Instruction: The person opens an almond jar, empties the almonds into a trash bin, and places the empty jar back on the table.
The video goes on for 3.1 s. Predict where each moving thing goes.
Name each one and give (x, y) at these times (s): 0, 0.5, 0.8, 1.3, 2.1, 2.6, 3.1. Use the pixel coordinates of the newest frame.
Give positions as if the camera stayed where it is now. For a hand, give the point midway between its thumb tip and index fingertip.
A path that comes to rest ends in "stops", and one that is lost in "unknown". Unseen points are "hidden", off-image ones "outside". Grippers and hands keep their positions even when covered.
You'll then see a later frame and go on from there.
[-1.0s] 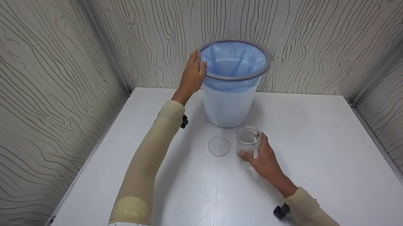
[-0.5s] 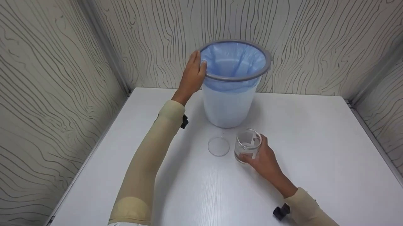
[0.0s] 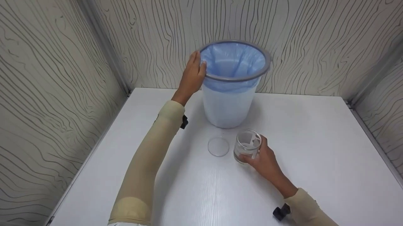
left hand: (207, 62) (207, 62) (207, 62) (207, 62) (207, 62) (206, 61) (198, 67)

